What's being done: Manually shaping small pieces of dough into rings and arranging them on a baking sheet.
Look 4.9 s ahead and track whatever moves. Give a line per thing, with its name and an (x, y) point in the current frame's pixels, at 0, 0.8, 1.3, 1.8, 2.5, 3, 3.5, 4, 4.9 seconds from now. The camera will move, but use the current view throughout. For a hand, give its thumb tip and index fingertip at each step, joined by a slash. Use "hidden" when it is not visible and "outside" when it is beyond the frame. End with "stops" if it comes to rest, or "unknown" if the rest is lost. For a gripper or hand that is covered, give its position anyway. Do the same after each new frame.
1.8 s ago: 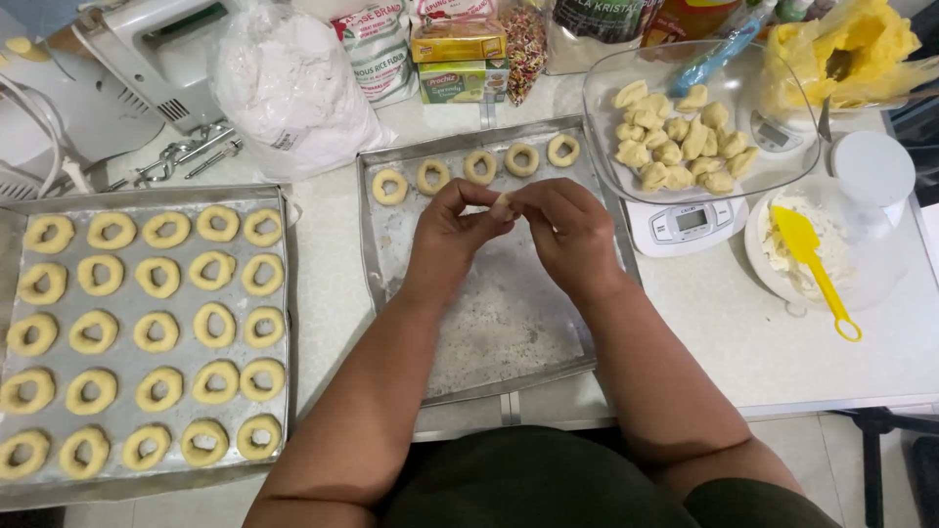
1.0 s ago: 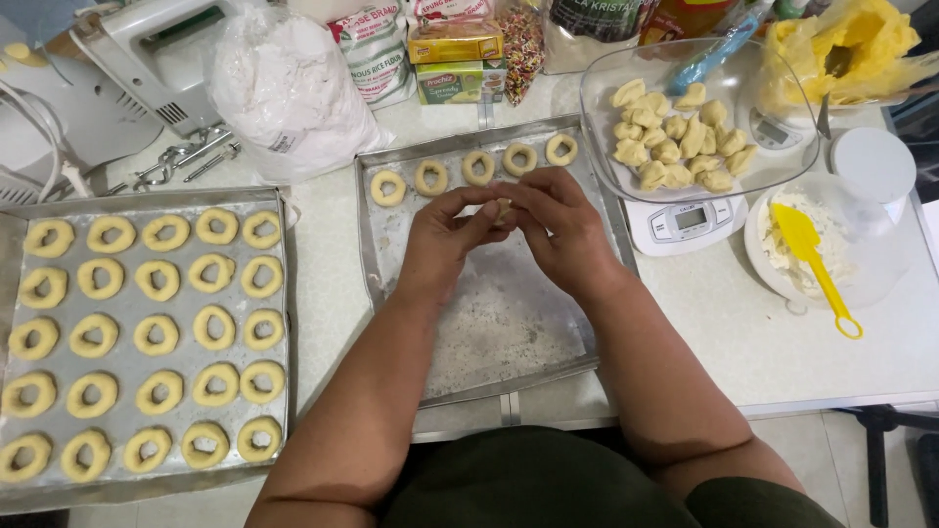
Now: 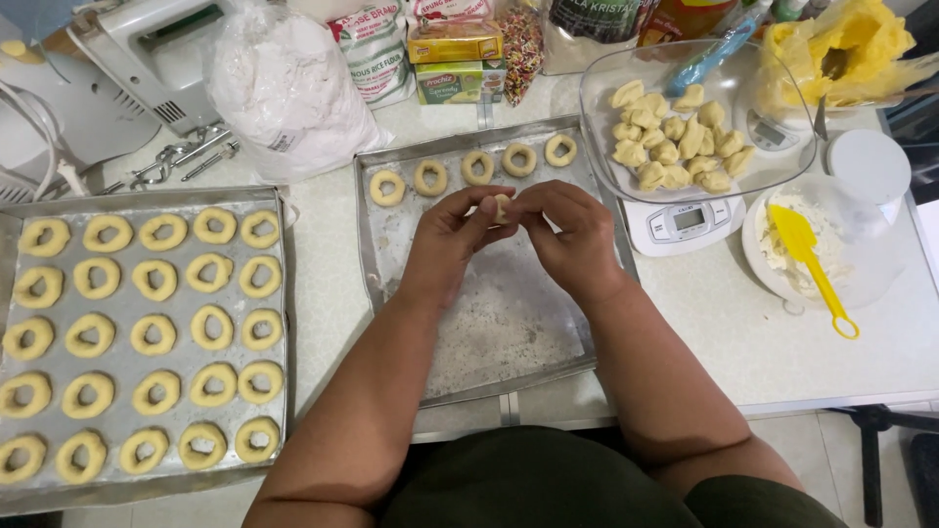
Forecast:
right hand: (514, 198)/(508, 206) (507, 199)/(504, 201) (503, 203)/(504, 198) (508, 204)/(502, 203) (508, 207)/(509, 208) (511, 204)/(512, 205) (508, 208)/(509, 210) (513, 202)/(517, 207) (523, 189)/(518, 154)

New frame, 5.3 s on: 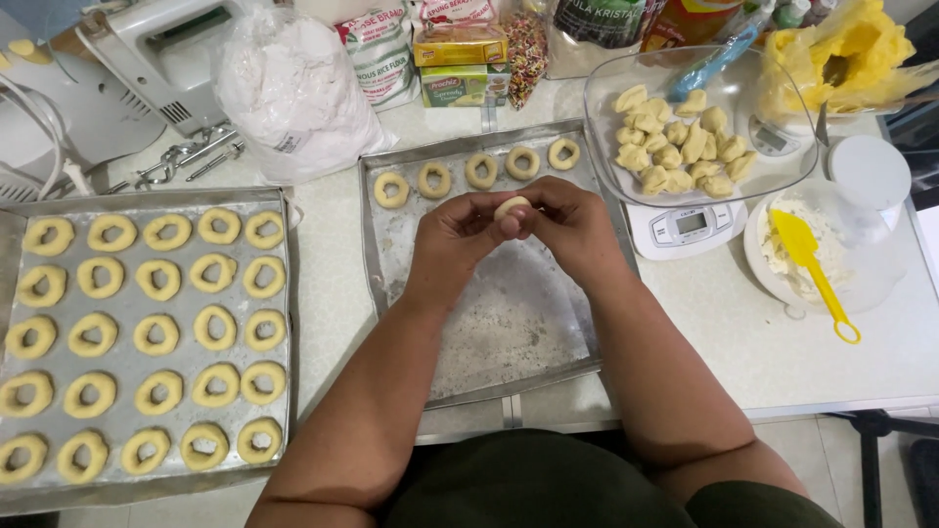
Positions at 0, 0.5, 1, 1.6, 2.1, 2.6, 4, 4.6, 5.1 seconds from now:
left hand: (525, 218)/(519, 195) (519, 208)/(518, 193) (511, 204)/(503, 188) (523, 217)/(506, 188) (527, 224)/(521, 186) (502, 203)/(499, 180) (524, 214)/(514, 188) (509, 201)/(508, 196) (507, 204)/(505, 198)
right hand: (515, 208)/(508, 198) (517, 198)/(508, 207) (500, 220)/(507, 194) (514, 202)/(508, 197) (529, 188)/(521, 205) (504, 223)/(505, 195) (531, 185)/(523, 190) (510, 210)/(511, 181) (510, 209)/(512, 195)

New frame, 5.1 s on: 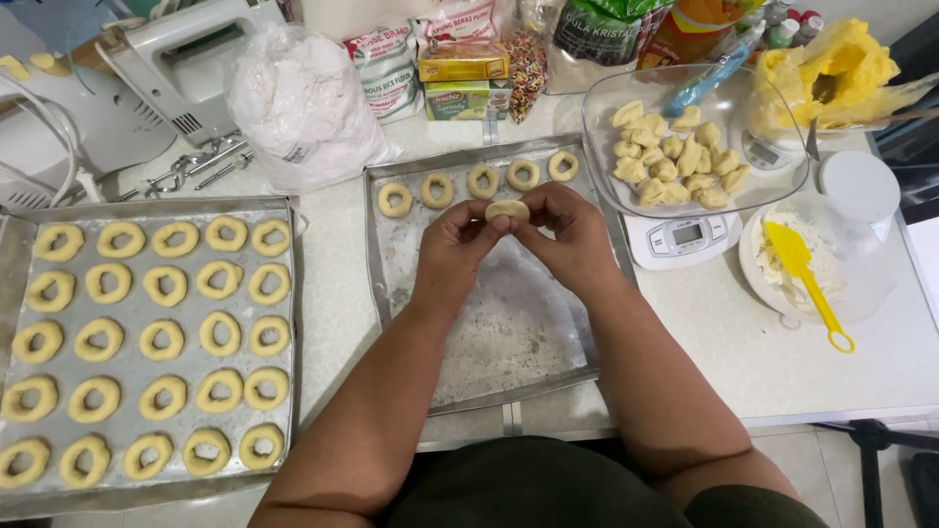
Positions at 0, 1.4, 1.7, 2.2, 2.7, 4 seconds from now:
left hand: (508, 215)/(505, 209) (522, 225)/(517, 221) (519, 226)/(514, 228) (510, 221)/(512, 230) (509, 218)/(500, 225) (518, 232)/(510, 236)
right hand: (511, 221)/(513, 207) (517, 230)/(521, 220) (517, 230)/(521, 222) (519, 235)/(520, 226) (516, 230)/(516, 223) (517, 242)/(517, 191)

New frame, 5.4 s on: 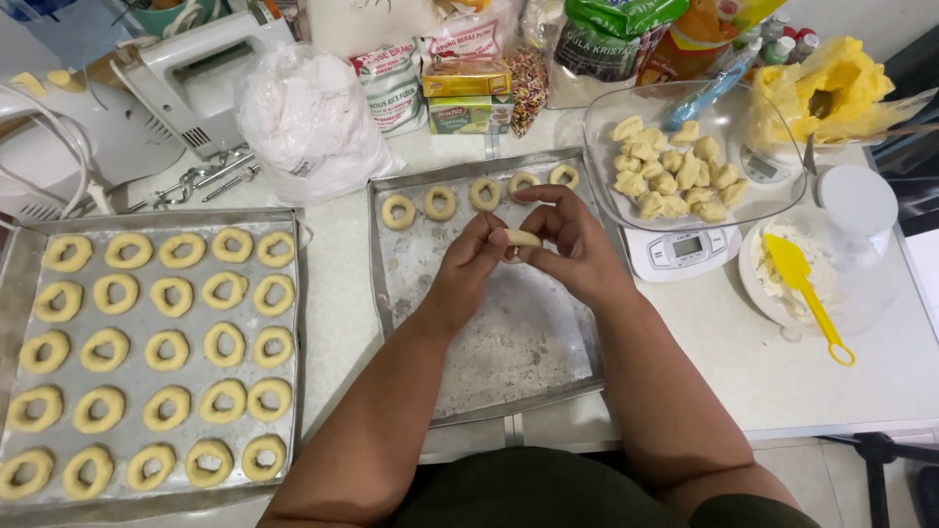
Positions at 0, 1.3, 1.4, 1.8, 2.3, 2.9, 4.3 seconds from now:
left hand: (500, 228)/(509, 248) (509, 230)/(511, 244) (496, 223)/(501, 242) (499, 225)/(503, 238) (493, 220)/(505, 237) (492, 224)/(504, 234) (506, 234)/(504, 219)
right hand: (520, 257)/(516, 195) (525, 231)/(518, 210) (507, 248)/(513, 224) (514, 249)/(519, 211) (515, 251)/(518, 215) (508, 239)/(511, 231) (514, 233)/(519, 219)

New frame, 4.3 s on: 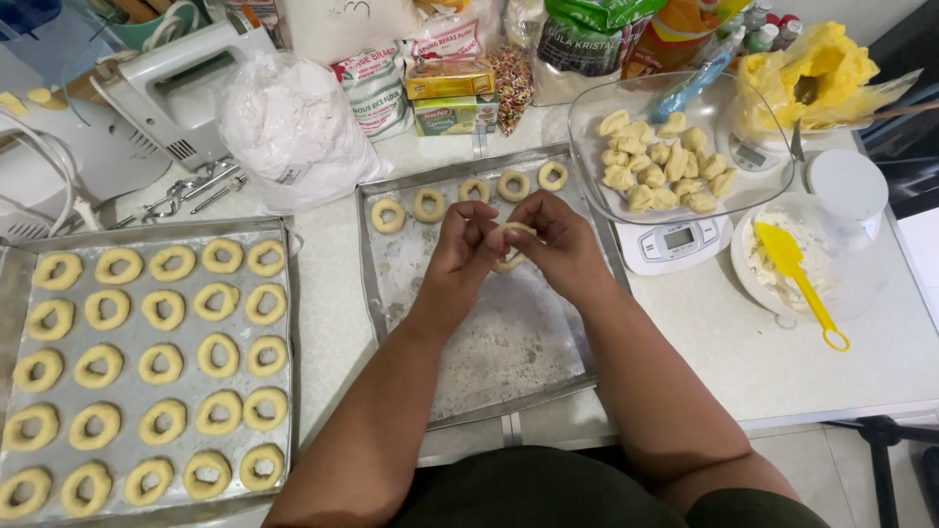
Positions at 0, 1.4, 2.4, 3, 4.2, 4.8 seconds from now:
left hand: (494, 236)/(492, 222) (499, 245)/(486, 211) (491, 239)/(476, 195) (478, 229)/(473, 207) (499, 235)/(500, 236) (490, 234)/(487, 221)
right hand: (503, 235)/(507, 221) (520, 218)/(510, 215) (509, 234)/(499, 213) (495, 250)/(500, 223) (511, 227)/(508, 218) (521, 219)/(514, 210)

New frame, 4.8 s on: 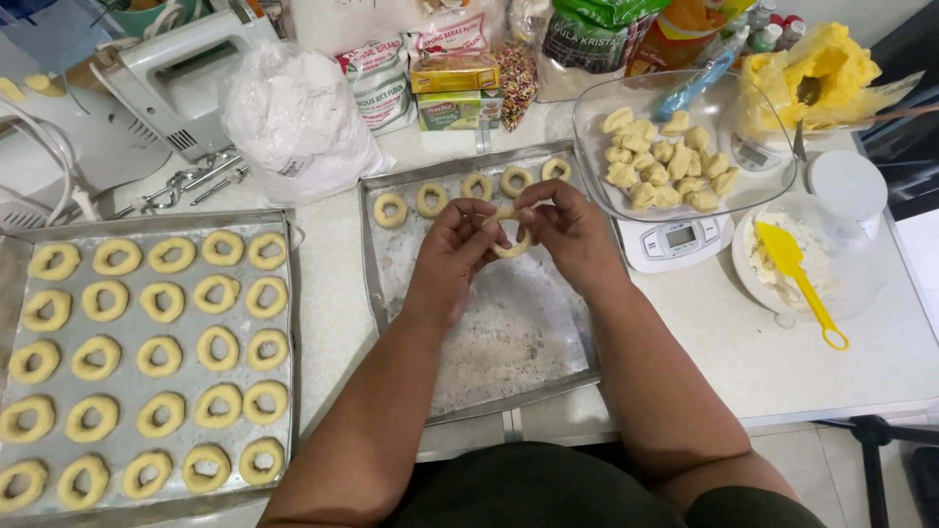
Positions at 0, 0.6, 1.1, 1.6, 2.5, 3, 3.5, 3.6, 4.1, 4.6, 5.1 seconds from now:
dough piece shaped into a ring: (509, 233) (512, 222) (513, 231) (532, 194) (392, 265) (397, 258) stops
small lump of dough: (622, 176) (622, 176) (622, 176) (622, 176) (622, 176) (622, 176) (622, 176) (622, 176) (629, 166) (500, 223) (497, 230)
left hand: (493, 226)/(490, 212) (501, 222)/(497, 211) (517, 235)/(513, 222) (517, 228)/(492, 174) (551, 284)/(563, 273) (547, 277)/(561, 263) (507, 240)/(522, 230) (519, 248)/(535, 237) (531, 261)/(541, 249) (484, 208)/(503, 199) (496, 224)/(501, 208)
right hand: (524, 212)/(517, 202) (519, 213)/(514, 211) (532, 207)/(520, 218) (547, 176)/(543, 181) (382, 250)/(392, 260) (391, 230)/(396, 230) (632, 103)/(629, 94) (668, 126)/(649, 123) (641, 174)/(639, 159) (505, 226)/(504, 205) (505, 234)/(503, 217)

